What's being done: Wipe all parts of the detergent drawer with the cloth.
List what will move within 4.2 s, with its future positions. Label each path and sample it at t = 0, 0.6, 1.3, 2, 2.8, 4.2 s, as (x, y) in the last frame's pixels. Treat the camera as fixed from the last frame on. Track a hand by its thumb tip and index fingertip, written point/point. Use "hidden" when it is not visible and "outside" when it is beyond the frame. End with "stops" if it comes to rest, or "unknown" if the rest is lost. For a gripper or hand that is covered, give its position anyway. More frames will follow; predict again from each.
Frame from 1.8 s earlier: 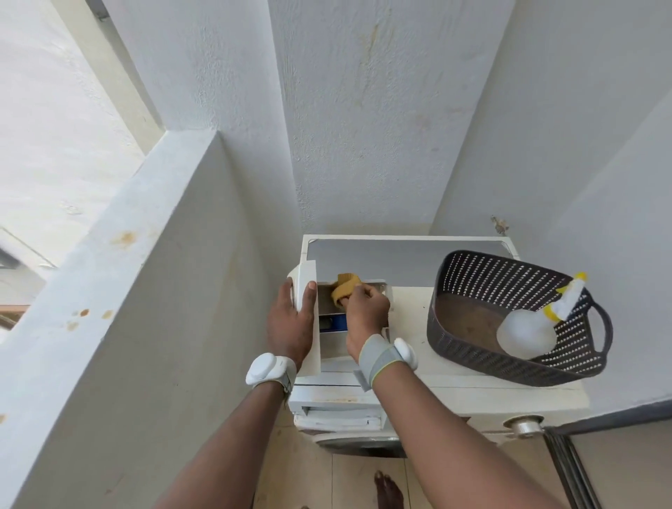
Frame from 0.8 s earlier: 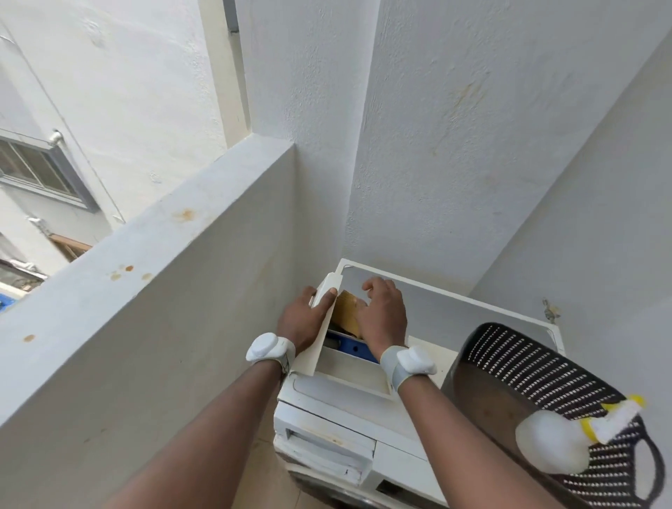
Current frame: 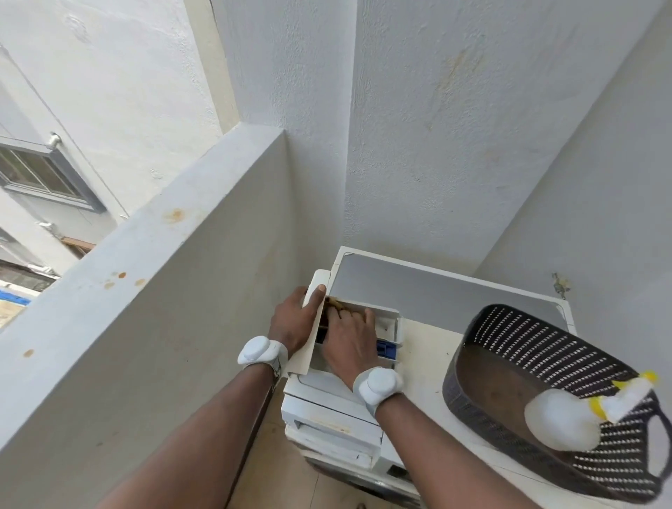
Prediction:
white detergent drawer with blue insert: (352, 338) (342, 338) (350, 339) (335, 338) stops
mustard yellow cloth: (336, 305) (358, 313) (348, 313) (368, 319) (355, 317) (366, 303)
right hand: (332, 329)/(327, 327) (363, 312)/(366, 336) (328, 335)/(334, 334) (357, 337)/(362, 333) (356, 339)/(354, 338) (390, 309)/(386, 305)

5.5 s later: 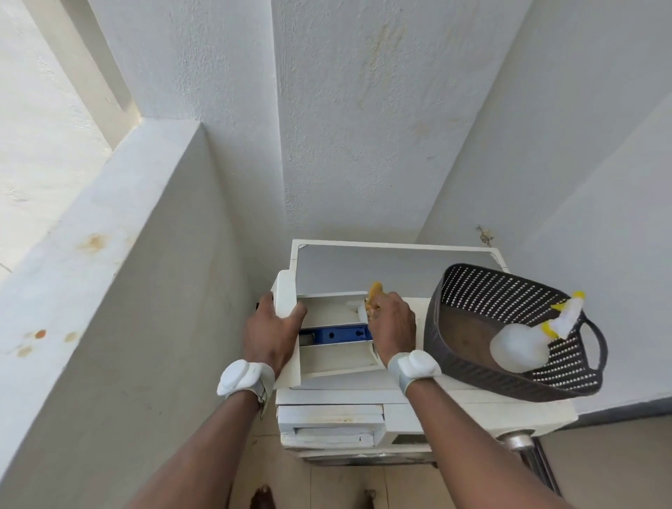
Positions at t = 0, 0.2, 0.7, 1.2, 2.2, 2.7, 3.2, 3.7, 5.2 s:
white detergent drawer with blue insert: (330, 335) (331, 339) (332, 339) (329, 337) (324, 318) (344, 315) (340, 319) (331, 312) (329, 314)
mustard yellow cloth: (374, 297) (387, 331) (387, 338) (356, 352) (374, 296) (401, 264) (428, 231) (377, 289) (368, 290)
left hand: (299, 305)/(285, 305) (302, 305)/(289, 307) (304, 305)/(289, 312) (304, 304)/(286, 309) (262, 252)/(285, 293) (290, 328)/(281, 290) (277, 301)/(267, 274) (287, 290)/(281, 280) (290, 285)/(288, 283)
right hand: (381, 312)/(378, 312) (390, 344)/(388, 345) (383, 366)/(380, 358) (343, 374)/(334, 373) (367, 305)/(366, 299) (367, 257)/(373, 257) (456, 201)/(443, 210) (394, 266)/(383, 271) (383, 264)/(376, 276)

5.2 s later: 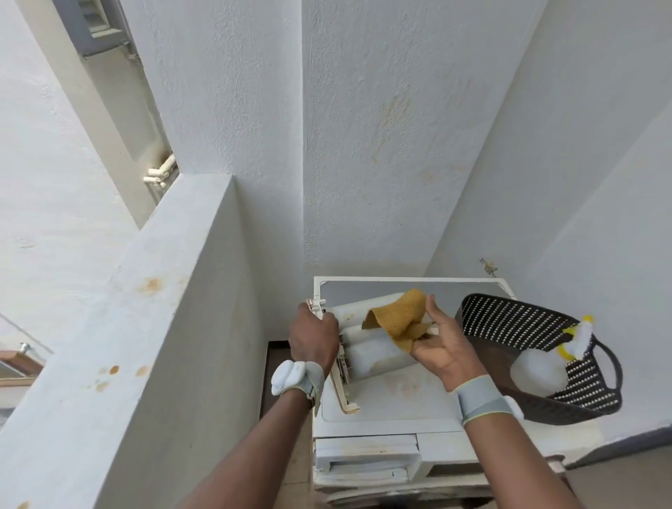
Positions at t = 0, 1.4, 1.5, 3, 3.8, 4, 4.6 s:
white detergent drawer with blue insert: (362, 342) (388, 350) (392, 343) (376, 329) stops
mustard yellow cloth: (399, 318) (382, 318) (398, 308) (395, 318) (402, 322) (400, 319) (409, 314)
left hand: (325, 316)/(322, 315) (364, 326)/(349, 308) (364, 322)/(346, 295) (355, 290)/(336, 275) (355, 290)/(337, 274) (355, 288)/(337, 273) (354, 284)/(336, 273)
right hand: (412, 294)/(403, 305) (383, 326)/(373, 311) (408, 315)/(406, 311) (404, 344)/(403, 323) (386, 347)/(390, 327) (393, 341)/(406, 321) (393, 324)/(403, 300)

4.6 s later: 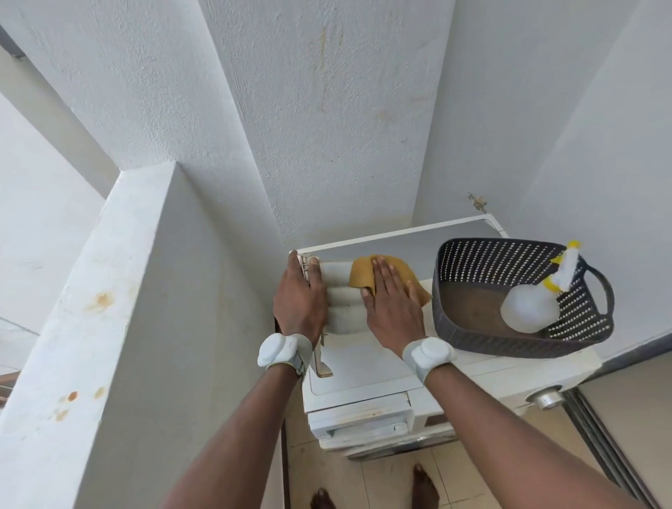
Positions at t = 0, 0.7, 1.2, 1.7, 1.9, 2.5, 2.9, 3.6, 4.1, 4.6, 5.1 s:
white detergent drawer with blue insert: (348, 298) (345, 302) (351, 300) (350, 293) (347, 292) (343, 291) (341, 292) (347, 289) (334, 294) stops
mustard yellow cloth: (380, 276) (360, 269) (379, 263) (361, 283) (368, 297) (380, 293) (374, 296) (361, 297) (367, 294) (359, 293) (350, 293)
left hand: (311, 258)/(295, 249) (312, 265)/(297, 252) (313, 265)/(297, 252) (310, 257)/(295, 248) (310, 255)/(295, 247) (307, 252)/(297, 251) (307, 251)/(293, 249) (304, 248)/(301, 257) (307, 269)/(301, 265) (307, 283)/(307, 261) (304, 282)/(304, 261)
right hand: (365, 290)/(373, 262) (353, 278)/(350, 256) (376, 270)/(379, 263) (333, 318)/(331, 289) (353, 331)/(356, 298) (370, 326)/(371, 295) (367, 338)/(362, 302) (356, 332)/(333, 309) (374, 321)/(360, 291) (357, 327)/(351, 291) (350, 343)/(328, 301)

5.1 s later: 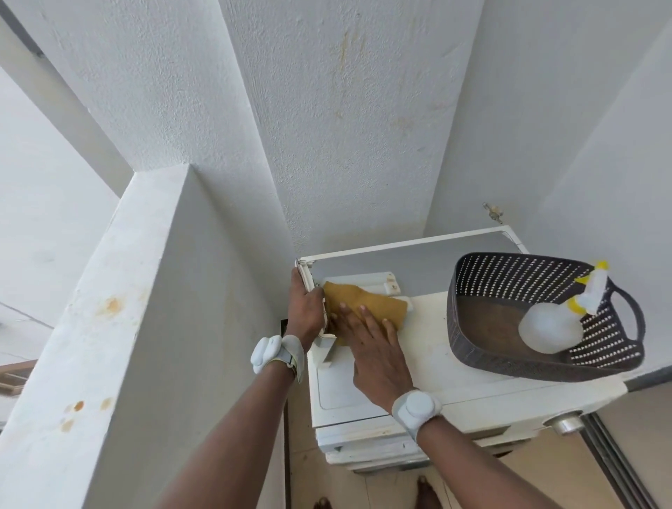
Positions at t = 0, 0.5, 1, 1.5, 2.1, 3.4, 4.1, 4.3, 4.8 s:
mustard yellow cloth: (363, 306) (366, 302) (388, 293) (393, 295) (417, 267) (383, 282) (416, 293) (415, 279) (379, 266)
left hand: (317, 294)/(317, 272) (317, 296)/(317, 276) (320, 295)/(314, 274) (356, 359)/(307, 303) (317, 255)/(303, 275) (310, 263)/(302, 274) stops
right hand: (362, 359)/(341, 314) (365, 336)/(353, 305) (386, 314)/(380, 303) (396, 309)/(386, 299) (442, 261)/(440, 254) (385, 303)/(366, 298) (409, 273)/(406, 296) (417, 275)/(412, 294) (399, 265)/(400, 272)

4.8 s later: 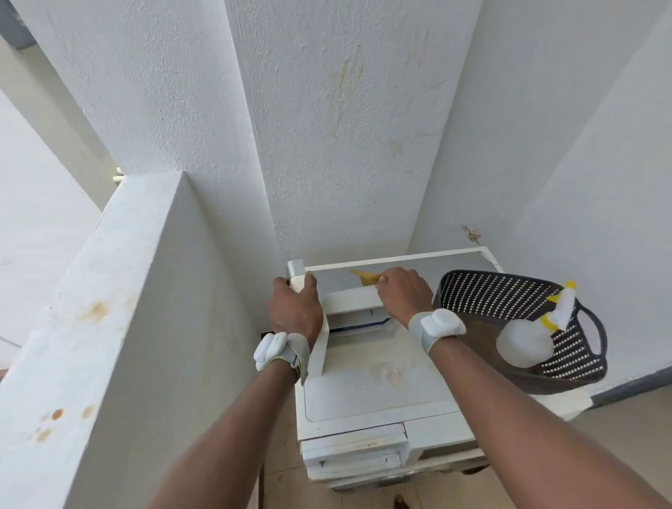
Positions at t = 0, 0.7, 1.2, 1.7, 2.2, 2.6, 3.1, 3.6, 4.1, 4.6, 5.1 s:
white detergent drawer with blue insert: (349, 319) (351, 321) (350, 310) (358, 309) (356, 315) (340, 329) (337, 331) (333, 325) (337, 325) (335, 323) (343, 323)
mustard yellow cloth: (369, 278) (381, 288) (438, 291) (464, 285) (429, 271) (352, 277) (345, 295) (346, 285) (357, 303) (326, 289) (415, 287)
left hand: (307, 272)/(297, 285) (306, 270)/(296, 287) (386, 313)/(363, 288) (353, 272)/(361, 257) (321, 312)/(328, 282) (326, 319)/(319, 295) (310, 330)/(316, 295) (310, 323)/(314, 292) (310, 331)/(317, 296) stops
right hand: (388, 277)/(388, 285) (401, 303)/(387, 292) (447, 269)/(449, 264) (481, 266)/(483, 263) (452, 245)/(469, 205) (360, 293)/(351, 258) (368, 334)/(349, 295) (363, 330)/(351, 291) (386, 337)/(365, 301) (340, 329)/(325, 291) (441, 284)/(442, 254)

